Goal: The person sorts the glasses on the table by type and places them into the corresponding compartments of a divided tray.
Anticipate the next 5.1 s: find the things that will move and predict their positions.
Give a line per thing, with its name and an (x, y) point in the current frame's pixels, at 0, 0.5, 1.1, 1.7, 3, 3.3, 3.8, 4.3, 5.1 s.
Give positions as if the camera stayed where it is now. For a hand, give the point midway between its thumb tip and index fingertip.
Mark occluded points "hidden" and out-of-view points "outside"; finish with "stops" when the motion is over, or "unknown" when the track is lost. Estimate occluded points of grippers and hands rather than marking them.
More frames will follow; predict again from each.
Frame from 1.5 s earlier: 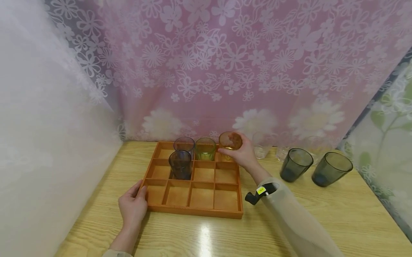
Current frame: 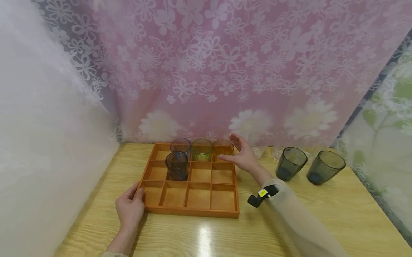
dark smoky glass: (291, 163) (291, 163) (291, 163) (291, 163) (291, 164) (289, 161) (278, 158) (258, 156) (220, 158)
right hand: (229, 144) (248, 144) (285, 142) (303, 150) (290, 159) (287, 158) (276, 154) (257, 153) (217, 156)

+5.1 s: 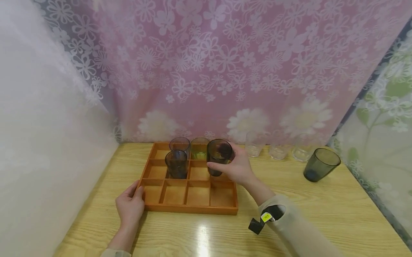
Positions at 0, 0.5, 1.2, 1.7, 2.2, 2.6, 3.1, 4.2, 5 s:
dark smoky glass: (219, 156) (204, 157) (200, 162) stops
right hand: (216, 154) (202, 155) (199, 161) (200, 163) (218, 161) (249, 157) (304, 149) (322, 158) (318, 154)

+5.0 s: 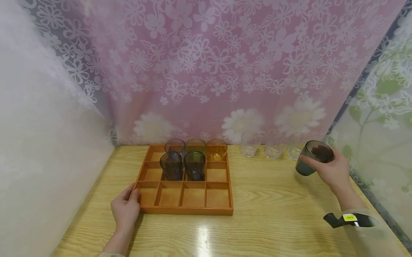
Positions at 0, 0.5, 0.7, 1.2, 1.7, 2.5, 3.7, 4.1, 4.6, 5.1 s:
dark smoky glass: (313, 158) (296, 150) (282, 150) (245, 152) (225, 156) (220, 163) stops
right hand: (312, 153) (294, 146) (280, 146) (243, 149) (223, 154) (217, 161) (238, 159) (254, 154) (258, 146) (254, 141)

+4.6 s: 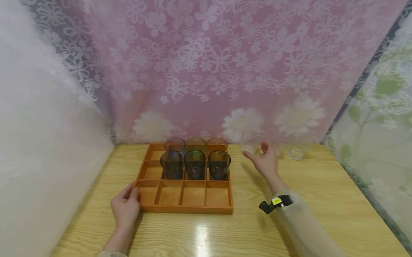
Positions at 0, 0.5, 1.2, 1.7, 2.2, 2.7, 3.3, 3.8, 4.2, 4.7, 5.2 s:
clear glass: (250, 144) (250, 144) (250, 141) (253, 140) (235, 145) (204, 161) (180, 172) (169, 182) (167, 187) stops
right hand: (258, 146) (254, 141) (252, 137) (254, 136) (235, 141) (204, 157) (180, 170) (169, 181) (166, 186) (167, 190) (170, 189)

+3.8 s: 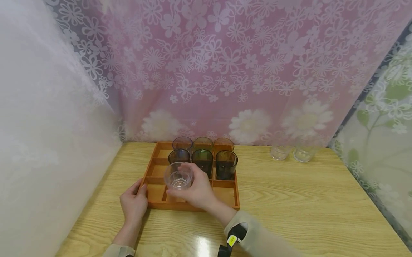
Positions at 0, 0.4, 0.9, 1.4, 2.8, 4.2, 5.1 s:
clear glass: (178, 179) (175, 184) (174, 187) stops
right hand: (178, 178) (175, 184) (175, 187) (178, 186) (257, 170) (286, 146) (285, 141)

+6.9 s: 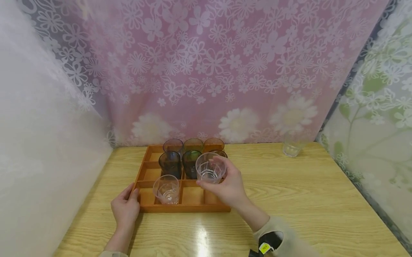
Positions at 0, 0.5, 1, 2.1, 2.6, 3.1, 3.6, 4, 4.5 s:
clear glass: (210, 168) (196, 179) (194, 183) (192, 189) stops
right hand: (209, 170) (196, 179) (193, 183) (195, 188) (198, 187) (220, 186) (265, 179) (292, 167) (301, 150)

